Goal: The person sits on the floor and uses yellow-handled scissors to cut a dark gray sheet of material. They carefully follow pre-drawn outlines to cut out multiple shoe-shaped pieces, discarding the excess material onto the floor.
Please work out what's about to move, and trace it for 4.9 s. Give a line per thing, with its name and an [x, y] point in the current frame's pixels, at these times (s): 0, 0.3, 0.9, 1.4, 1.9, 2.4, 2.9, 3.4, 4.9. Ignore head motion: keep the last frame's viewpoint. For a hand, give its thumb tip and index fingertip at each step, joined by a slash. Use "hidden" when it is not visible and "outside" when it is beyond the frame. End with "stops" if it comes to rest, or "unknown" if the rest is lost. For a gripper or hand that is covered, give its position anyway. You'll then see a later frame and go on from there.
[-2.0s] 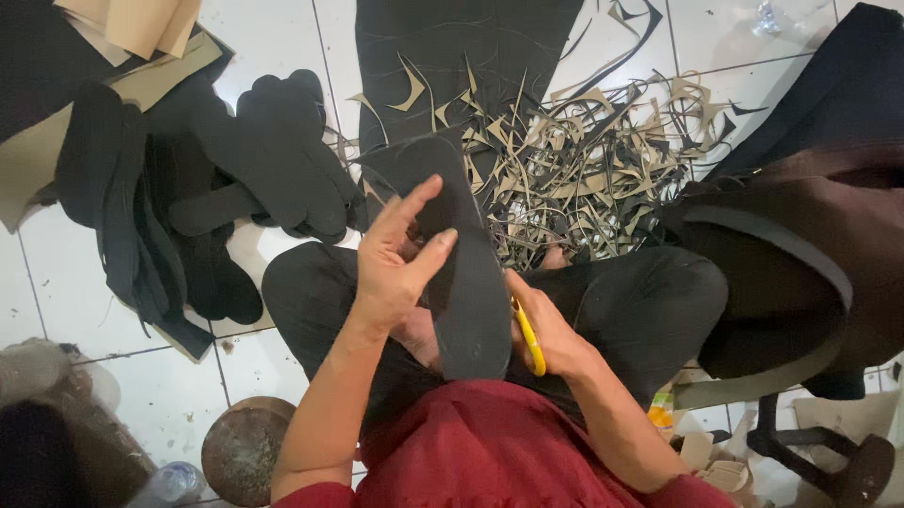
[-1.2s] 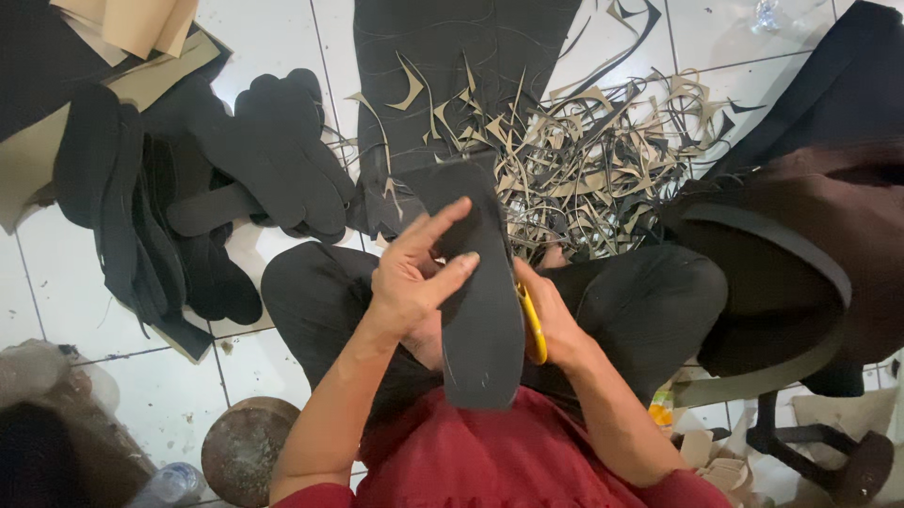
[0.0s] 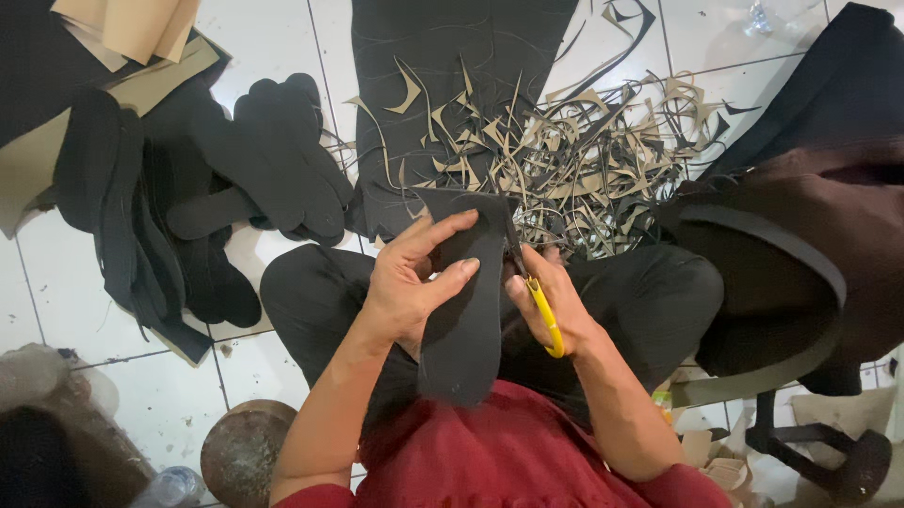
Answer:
yellow-handled scissors: [531, 284] [534, 286] [534, 277] [511, 290] [512, 289] [519, 289] stops
dark gray shoe-shaped piece: [463, 299] [451, 299] [436, 273] [399, 265] [389, 274] [382, 276] [365, 262] [342, 241] [407, 182]
left hand: [474, 268]/[468, 216] [467, 272]/[470, 222] [404, 212]/[438, 191] [473, 248]/[499, 228] [479, 248]/[479, 220] [474, 240]/[440, 204] [453, 226]/[446, 226] [432, 203]/[442, 231] [470, 239]/[444, 204]
right hand: [515, 278]/[504, 274] [516, 287]/[519, 290] [522, 273]/[509, 291] [499, 286]/[485, 288] [499, 286]/[480, 240] [508, 289]/[482, 276] [513, 287]/[504, 301] [515, 291]/[514, 306] [510, 282]/[496, 289]

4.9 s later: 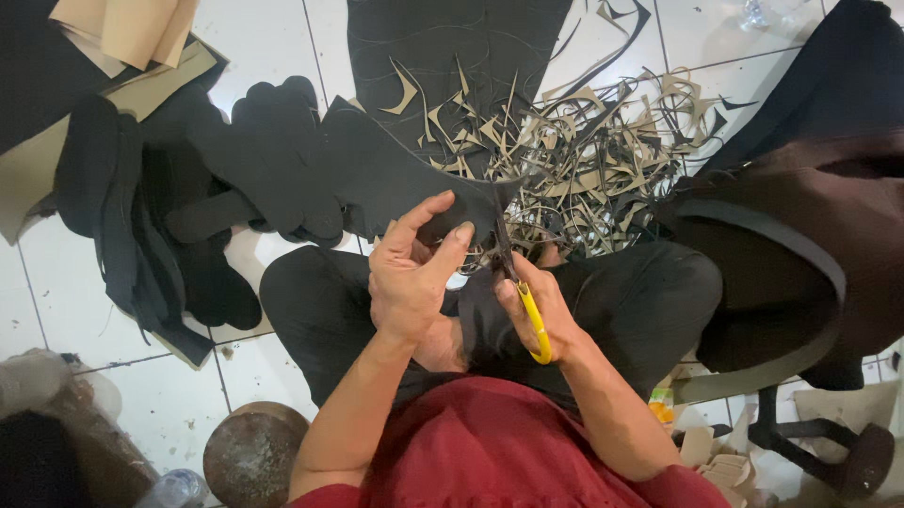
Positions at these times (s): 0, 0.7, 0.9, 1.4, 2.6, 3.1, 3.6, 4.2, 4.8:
yellow-handled scissors: [521, 289] [498, 289] [500, 289] [505, 288] [517, 296] [514, 299] [521, 305] [539, 322] [534, 339]
dark gray shoe-shaped piece: [403, 181] [413, 167] [403, 162] [404, 167] [407, 147] [419, 161] [426, 166] [450, 203] [452, 212]
left hand: [465, 237]/[439, 202] [463, 226]/[425, 184] [460, 235]/[430, 196] [471, 231]/[439, 192] [460, 246]/[435, 190] [459, 239]/[433, 179] [464, 243]/[434, 181] [468, 242]/[450, 180] [474, 247]/[451, 184]
right hand: [507, 280]/[494, 286] [488, 290]/[485, 297] [484, 292]/[483, 294] [490, 290]/[472, 251] [503, 298]/[513, 312] [496, 302]/[485, 301] [500, 299]/[499, 313] [514, 316]/[487, 285] [492, 318]/[491, 310]

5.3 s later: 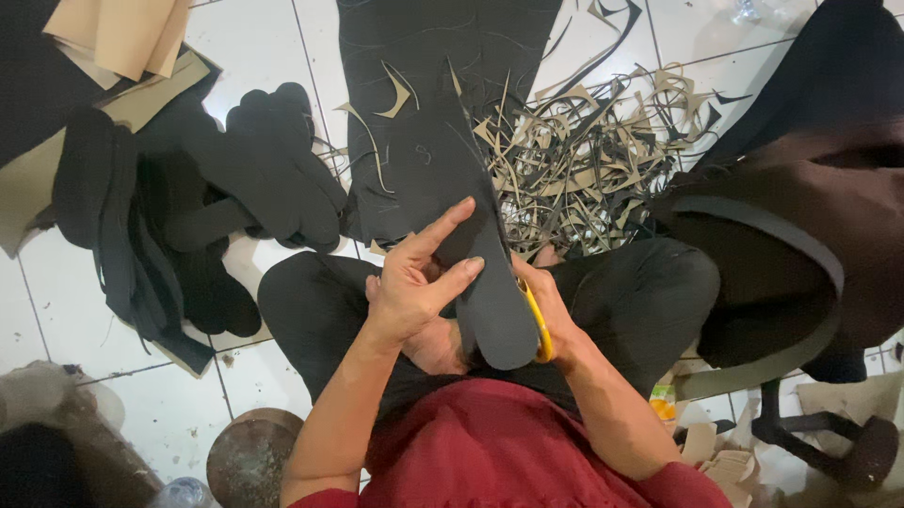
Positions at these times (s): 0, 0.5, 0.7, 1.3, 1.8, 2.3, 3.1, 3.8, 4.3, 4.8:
yellow-handled scissors: [531, 308] [519, 303] [525, 296] [521, 282] [517, 284] [518, 283] [527, 283] [535, 287] [537, 277] [513, 291]
dark gray shoe-shaped piece: [463, 233] [466, 257] [473, 265] [453, 276] [457, 291] [450, 295] [437, 305] [404, 312] [398, 279] [360, 254]
left hand: [477, 269]/[462, 208] [458, 240]/[430, 182] [470, 251]/[443, 194] [454, 258]/[436, 197] [464, 257]/[452, 207] [460, 263]/[453, 212] [456, 272]/[462, 224] [433, 282]/[452, 240] [388, 229]/[415, 187] [427, 248]/[421, 234]
right hand: [493, 308]/[480, 265] [491, 301]/[495, 288] [506, 274]/[479, 263] [510, 281]/[511, 292] [496, 282]/[494, 282] [501, 294]/[510, 288] [506, 282]/[510, 284] [519, 289]/[534, 295] [521, 278]/[530, 293] [501, 290]/[503, 299]

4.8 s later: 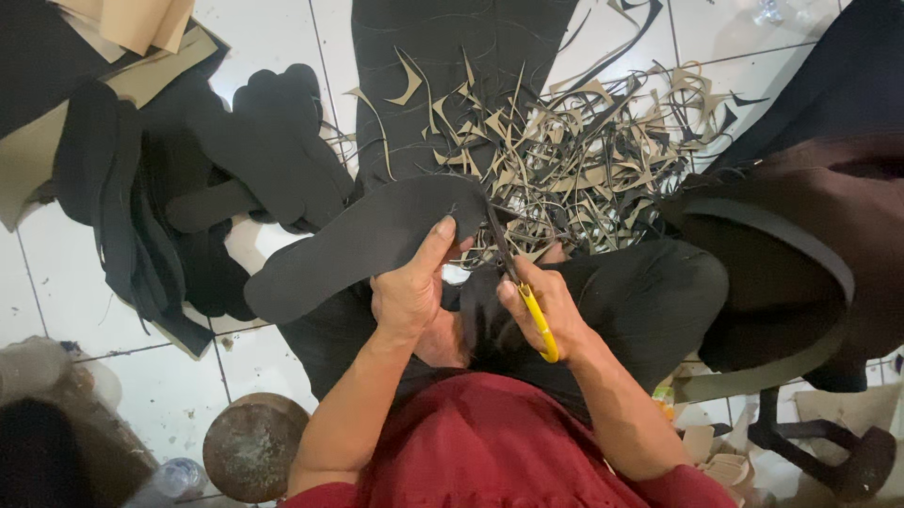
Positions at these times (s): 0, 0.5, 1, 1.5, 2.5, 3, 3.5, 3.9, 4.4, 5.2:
yellow-handled scissors: [521, 288] [518, 285] [530, 281] [537, 287] [531, 264] [531, 256] [564, 216] [560, 207] [571, 211] [570, 184]
dark gray shoe-shaped piece: [367, 243] [354, 242] [348, 239] [335, 230] [346, 224] [262, 180] [246, 138] stops
large dark gray sheet with outlines: [455, 78] [455, 78] [455, 78] [455, 78] [455, 78] [455, 78] [455, 78] [455, 78] [459, 70] [418, 190]
left hand: [437, 241]/[430, 226] [427, 218]/[432, 215] [458, 235]/[460, 233] [434, 240]/[436, 235] [452, 270]/[449, 252] [330, 214]/[307, 200] [389, 203]/[368, 174] [399, 200]/[354, 155] [425, 162]/[400, 147] [327, 263]/[332, 164]
right hand: [509, 286]/[511, 295] [504, 288]/[504, 298] [515, 279]/[517, 282] [518, 288]/[529, 292] [517, 269]/[509, 283] [506, 265]/[509, 267] [540, 222]/[546, 234] [534, 209]/[541, 224] [551, 209]/[556, 221] [595, 168]/[558, 208]

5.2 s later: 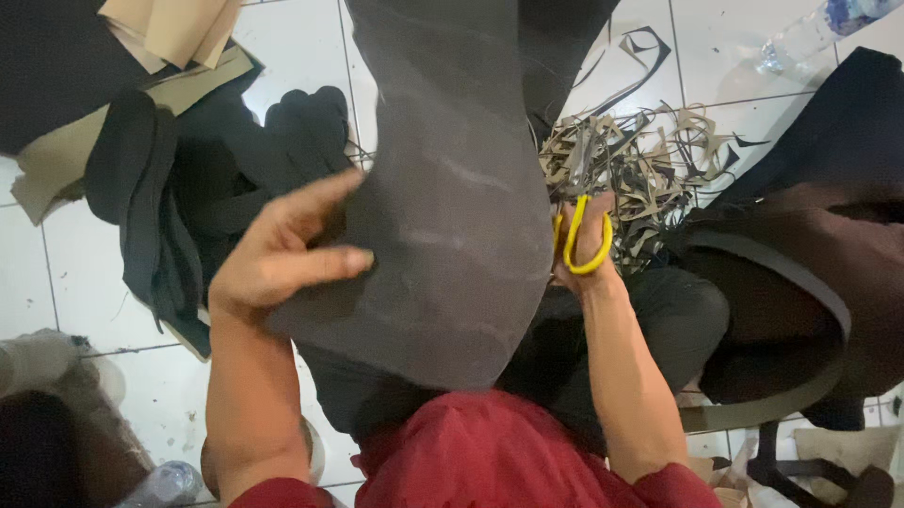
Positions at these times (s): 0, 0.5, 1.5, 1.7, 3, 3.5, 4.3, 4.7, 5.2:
yellow-handled scissors: [583, 209] [644, 198] [638, 205] [595, 231] [508, 351] [510, 349] [505, 343] [482, 339] [487, 331]
large dark gray sheet with outlines: [445, 205] [409, 244] [432, 193] [457, 177] [465, 177] [463, 181] [463, 186] [458, 197] [454, 200]
left hand: [361, 266]/[373, 176] [246, 246]/[242, 172] [313, 251]/[275, 211] [345, 212]/[338, 194] [436, 255]/[406, 185] [434, 268]/[407, 197] [416, 269]/[406, 218] [404, 281]/[385, 213] [408, 284]/[385, 215]
right hand: [608, 195]/[571, 230] [568, 197]/[598, 192] [583, 196]/[605, 202] [569, 224]/[569, 234] [501, 354]/[492, 362] [498, 359]/[492, 372] [494, 346]/[501, 363] [484, 359]/[474, 379] [483, 344]/[475, 367]

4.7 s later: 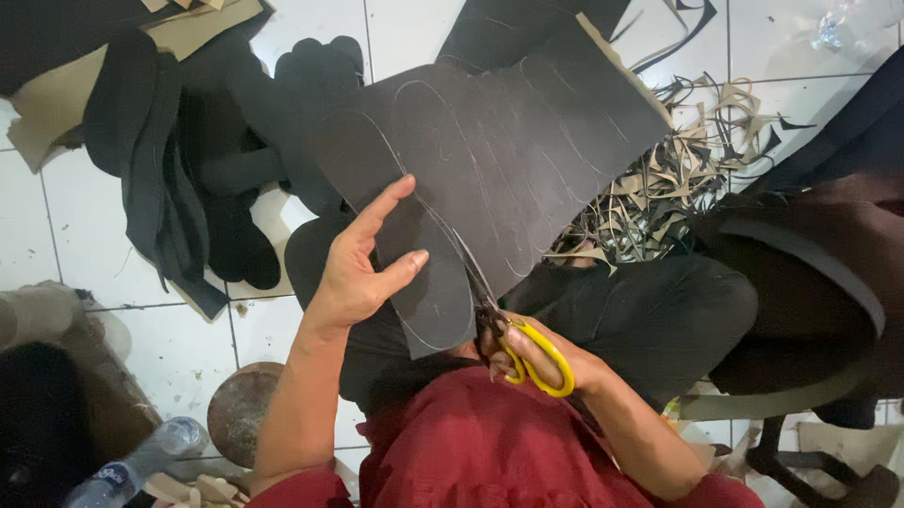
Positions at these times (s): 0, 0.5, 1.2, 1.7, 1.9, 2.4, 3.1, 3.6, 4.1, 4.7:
yellow-handled scissors: [501, 322] [506, 313] [495, 311] [494, 323] [489, 325] [476, 321] [447, 294] [524, 276] [497, 312] [491, 312]
large dark gray sheet with outlines: [487, 169] [482, 173] [473, 174] [467, 180] [481, 172] [493, 156] [521, 141] stops
dark gray shoe-shaped piece: hidden hidden hidden hidden hidden hidden [394, 339] [454, 212] [370, 138] [343, 144]
left hand: [426, 258]/[409, 184] [429, 262]/[408, 186] [407, 254]/[372, 178] [384, 243]/[342, 173] [393, 250]/[355, 184] [407, 274]/[384, 220] [391, 309]/[382, 275] [468, 299]/[469, 265] [448, 238]/[410, 189] [446, 228]/[391, 188]
right hand: [503, 343]/[490, 362] [502, 326]/[491, 348] [476, 320]/[491, 337] [475, 332]/[481, 334] [453, 321]/[445, 313] [443, 344]/[439, 308] [431, 293]/[434, 313] [489, 281]/[489, 265] [488, 326]/[471, 318] [476, 321]/[467, 310]

